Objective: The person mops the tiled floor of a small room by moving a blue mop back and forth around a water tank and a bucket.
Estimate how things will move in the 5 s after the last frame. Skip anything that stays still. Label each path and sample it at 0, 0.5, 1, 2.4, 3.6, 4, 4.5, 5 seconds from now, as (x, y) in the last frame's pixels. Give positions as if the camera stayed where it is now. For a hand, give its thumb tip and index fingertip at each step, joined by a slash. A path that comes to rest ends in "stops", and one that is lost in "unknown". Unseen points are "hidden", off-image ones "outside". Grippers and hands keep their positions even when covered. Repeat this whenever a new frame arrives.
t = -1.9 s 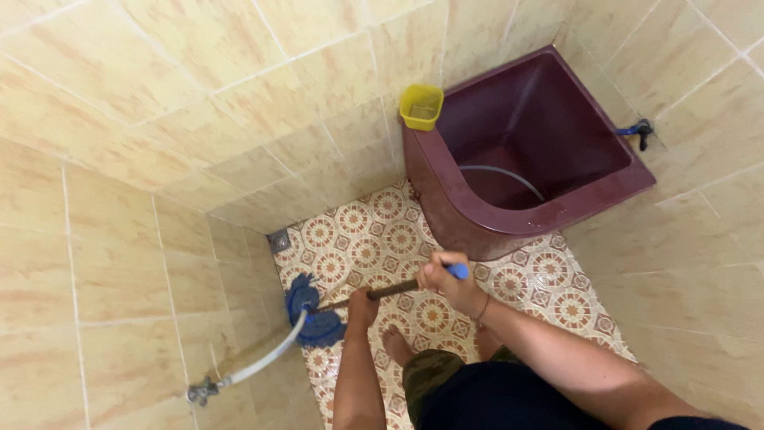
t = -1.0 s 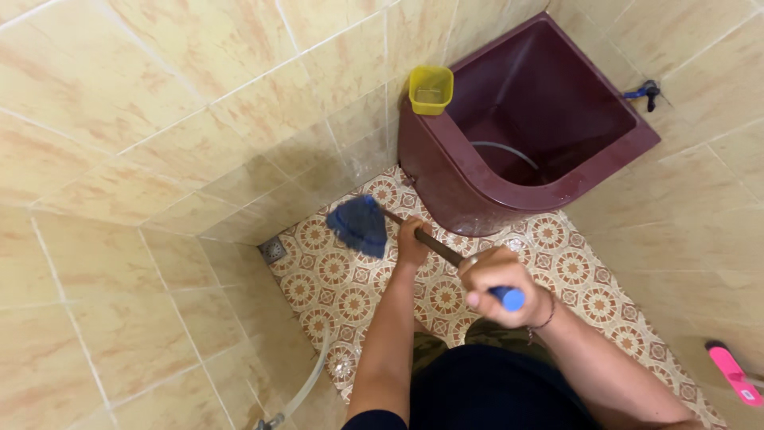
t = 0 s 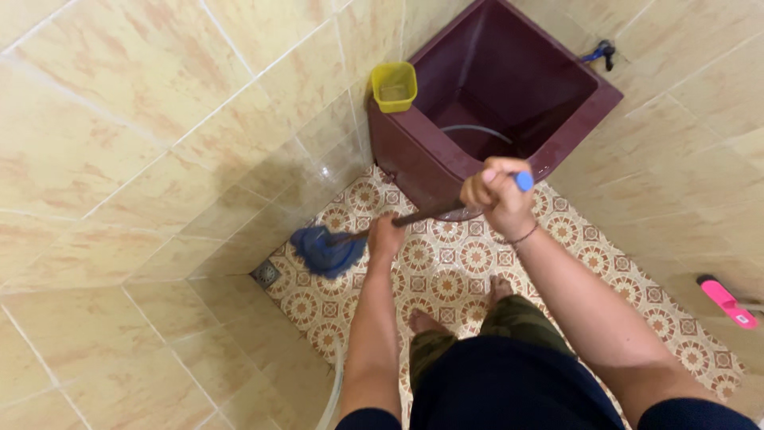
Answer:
blue mop with brown handle: (402, 221) (376, 280) (438, 257) (494, 325) (589, 316) (679, 257) (724, 234) (637, 283)
left hand: (400, 219)/(401, 221) (374, 275)/(372, 278) (428, 251)/(431, 249) (481, 303)/(478, 305) (555, 290)/(555, 293) (629, 240)/(624, 249) (662, 219)/(654, 221) (594, 268)/(587, 270)
right hand: (487, 173)/(502, 198) (447, 258)/(456, 279) (540, 254)/(553, 273) (629, 312)/(634, 317) outside outside outside outside

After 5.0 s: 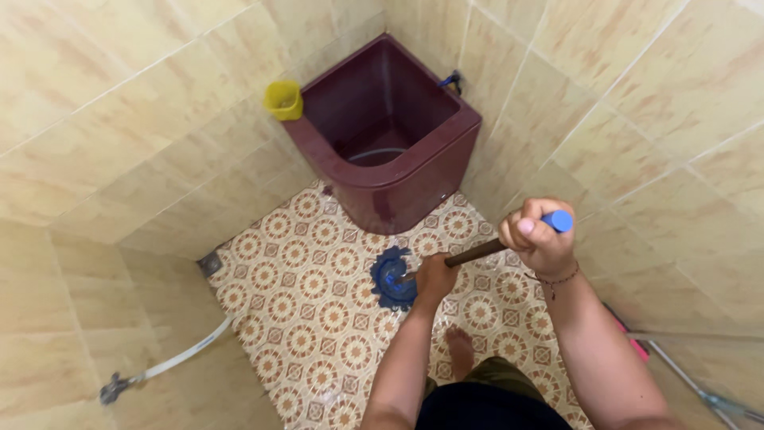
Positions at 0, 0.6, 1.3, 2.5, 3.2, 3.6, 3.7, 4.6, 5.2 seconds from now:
blue mop with brown handle: (455, 260) (368, 374) (417, 330) (521, 248) (395, 368) (373, 406) (382, 402) (562, 275) (553, 267)
left hand: (458, 262)/(455, 265) (372, 367)/(369, 367) (421, 321)/(417, 324) (519, 246)/(517, 248) (401, 359)/(399, 361) (384, 393)/(379, 394) (389, 386)/(386, 384) (553, 261)/(549, 272) (540, 265)/(536, 268)
right hand: (527, 223)/(538, 239) (418, 333)/(433, 351) (481, 287)/(498, 303) (601, 209)/(608, 221) (449, 333)/(464, 347) (420, 383)/(439, 396) (430, 368)/(450, 390) (659, 293)/(671, 300) (644, 257)/(648, 269)

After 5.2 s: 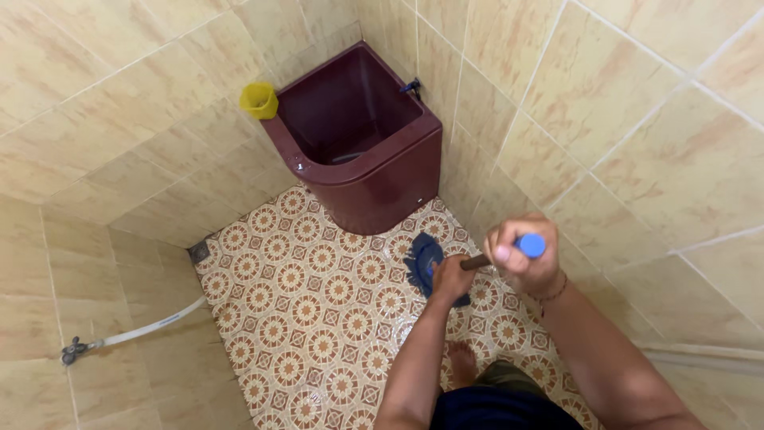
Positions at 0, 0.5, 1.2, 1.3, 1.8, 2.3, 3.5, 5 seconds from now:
blue mop with brown handle: (469, 264) (389, 336) (348, 386) (363, 375) (471, 316) (512, 280) (366, 408) (575, 336)
left hand: (478, 265)/(476, 268) (402, 327)/(401, 329) (360, 374)/(362, 370) (379, 370)/(378, 365) (478, 307)/(482, 307) (529, 275)/(522, 275) (379, 391)/(382, 388) (569, 304)/(564, 312)
right hand: (499, 250)/(512, 263) (440, 297)/(449, 312) (394, 347)/(408, 371) (414, 335)/(427, 360) (531, 311)/(554, 329) (518, 319)/(546, 324) (424, 382)/(440, 395) (648, 416)/outside

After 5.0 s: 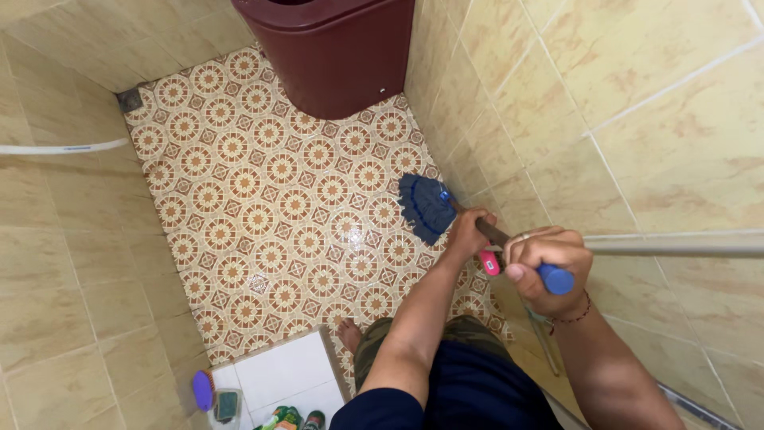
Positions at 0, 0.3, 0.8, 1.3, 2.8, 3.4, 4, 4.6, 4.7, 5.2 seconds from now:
blue mop with brown handle: (485, 227) (465, 235) (370, 277) (290, 316) (506, 263) (381, 308) (295, 349) (411, 301) (441, 296) (524, 271)
left hand: (494, 215)/(489, 224) (472, 230)/(477, 231) (388, 269)/(390, 269) (306, 307)/(307, 307) (501, 253)/(503, 248) (392, 293)/(390, 292) (308, 334)/(312, 331) (424, 283)/(427, 278) (449, 278)/(452, 273) (523, 254)/(520, 254)
right hand: (508, 260)/(532, 280) (537, 238)/(549, 261) (457, 261)/(471, 279) (340, 314)/(355, 330) (629, 294)/(633, 311) (480, 300)/(490, 314) (351, 352)/(366, 369) (510, 332)/(524, 349) (544, 337)/(556, 352) (584, 344)/(601, 359)

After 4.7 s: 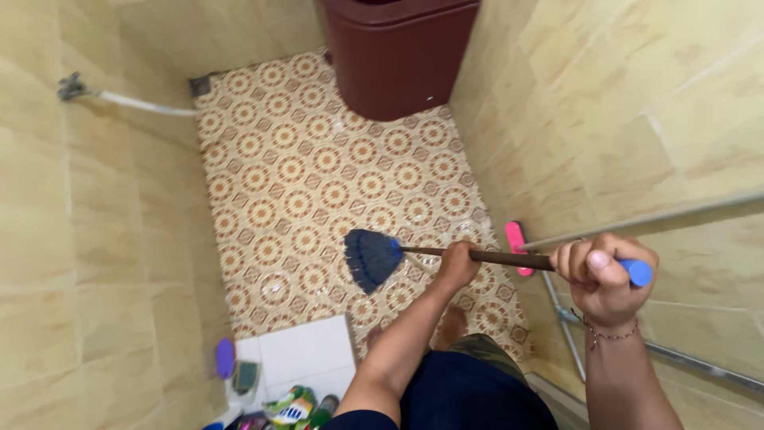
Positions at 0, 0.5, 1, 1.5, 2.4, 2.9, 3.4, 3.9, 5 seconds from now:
blue mop with brown handle: (479, 256) (562, 241) (515, 227) (393, 240) (402, 209) (491, 163) (469, 142) (370, 160) (413, 110)
left hand: (478, 256)/(481, 252) (554, 240)/(549, 242) (511, 231)/(504, 236) (399, 250)/(392, 250) (405, 221)/(405, 221) (496, 178)/(496, 181) (479, 164)/(478, 168) (386, 182)/(382, 183) (429, 142)/(431, 142)
right hand: (597, 256)/(602, 278) (629, 272)/(641, 293) (655, 207)/(655, 227) (489, 208)/(492, 226) (481, 170)/(488, 198) (516, 133)/(538, 154) (538, 68)/(543, 100) (446, 85)/(453, 107) (465, 31)/(480, 67)

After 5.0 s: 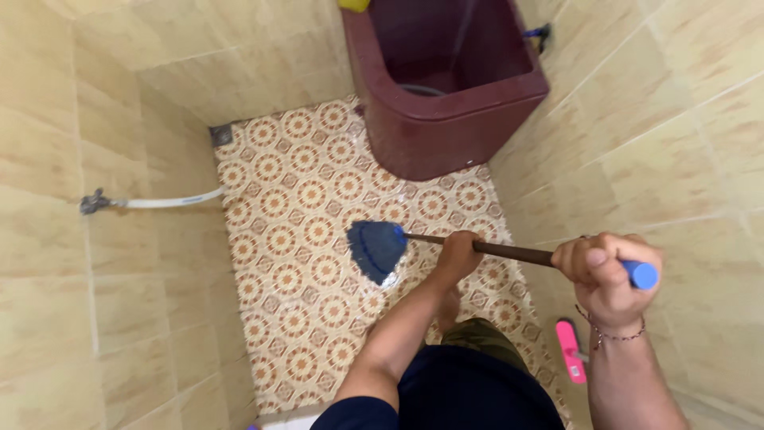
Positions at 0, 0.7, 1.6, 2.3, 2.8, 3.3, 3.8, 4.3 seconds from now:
blue mop with brown handle: (481, 246) (533, 202) (330, 243) (409, 164) (430, 124) (371, 148) (308, 169) (365, 125)
left hand: (481, 249)/(483, 247) (527, 215)/(529, 217) (336, 251)/(338, 251) (419, 184)/(424, 182) (439, 151)/(442, 152) (379, 173)/(380, 176) (323, 191)/(324, 191) (385, 159)/(385, 160)
right hand: (598, 251)/(609, 283) (608, 176)/(615, 204) (395, 235)/(407, 257) (478, 111)/(495, 142) (510, 50)/(521, 76) (438, 93)/(448, 121) (355, 128)/(364, 154) (411, 52)/(422, 85)

